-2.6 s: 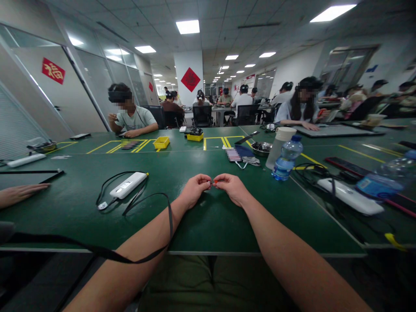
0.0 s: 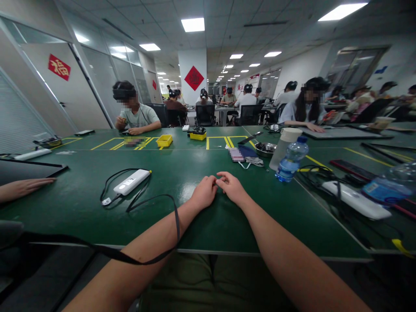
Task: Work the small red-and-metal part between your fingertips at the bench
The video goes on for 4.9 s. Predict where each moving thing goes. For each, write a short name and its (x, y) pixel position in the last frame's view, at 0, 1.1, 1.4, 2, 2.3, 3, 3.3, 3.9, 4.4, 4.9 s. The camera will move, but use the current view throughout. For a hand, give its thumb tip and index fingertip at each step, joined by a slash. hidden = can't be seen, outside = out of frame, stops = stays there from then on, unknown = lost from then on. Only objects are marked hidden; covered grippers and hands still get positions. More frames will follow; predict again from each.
left hand: (218, 187)/(218, 184) (170, 174)/(167, 176) (216, 186)/(212, 180) (213, 189)/(220, 179) (214, 191)/(220, 181) (215, 186)/(217, 179) stops
right hand: (218, 181)/(217, 176) (219, 181)/(217, 185) (220, 180)/(218, 185) (229, 189)/(225, 185) (226, 187)/(221, 178) (221, 186)/(219, 183) (221, 185)/(220, 182) (222, 184)/(222, 181) (224, 183)/(222, 180) (225, 183)/(222, 181)

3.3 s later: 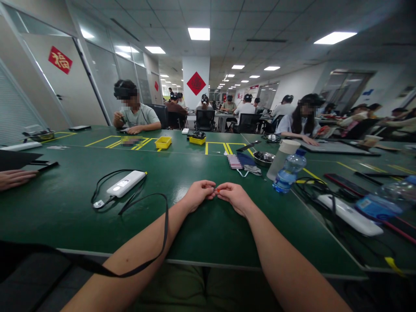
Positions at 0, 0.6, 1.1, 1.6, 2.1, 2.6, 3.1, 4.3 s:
right hand: (218, 193)/(218, 189) (220, 191)/(220, 188) (222, 190)/(220, 187) (223, 190)/(220, 187) (222, 187)/(219, 189) (222, 191)/(218, 189) (221, 191)/(218, 189) (225, 181)/(220, 188)

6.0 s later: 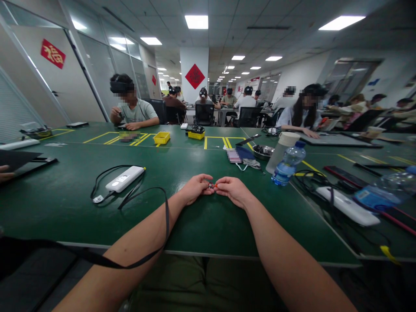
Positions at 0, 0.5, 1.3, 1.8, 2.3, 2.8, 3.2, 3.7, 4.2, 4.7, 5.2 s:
right hand: (217, 186)/(217, 184) (222, 178)/(218, 183) (218, 187)/(217, 184) (226, 173)/(219, 182) (217, 186)/(218, 183) (219, 180)/(219, 183) (227, 172)/(218, 183) (219, 183)/(217, 183) (219, 180)/(218, 183) (219, 184)/(218, 183) (222, 177)/(219, 183)

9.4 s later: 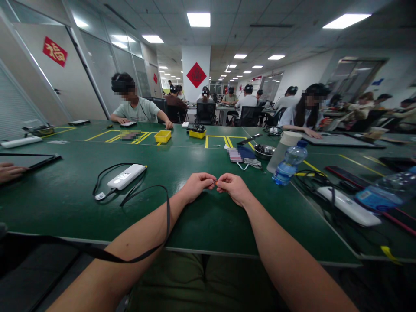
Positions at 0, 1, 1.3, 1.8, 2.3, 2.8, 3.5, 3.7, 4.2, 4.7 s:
left hand: (214, 182)/(216, 180) (218, 181)/(220, 181) (208, 176)/(211, 175) (221, 191)/(219, 191) (174, 173)/(175, 174) (162, 176)/(164, 177) (215, 187)/(223, 181) (209, 189)/(218, 181) (213, 190)/(215, 191) (215, 186)/(218, 186)
right hand: (218, 184)/(218, 183) (216, 186)/(213, 181) (214, 185)/(215, 172) (219, 178)/(218, 174) (223, 176)/(221, 174) (220, 179)/(217, 182) (229, 181)/(225, 180) (228, 187)/(223, 186) (221, 195)/(220, 193) (221, 184)/(220, 179)

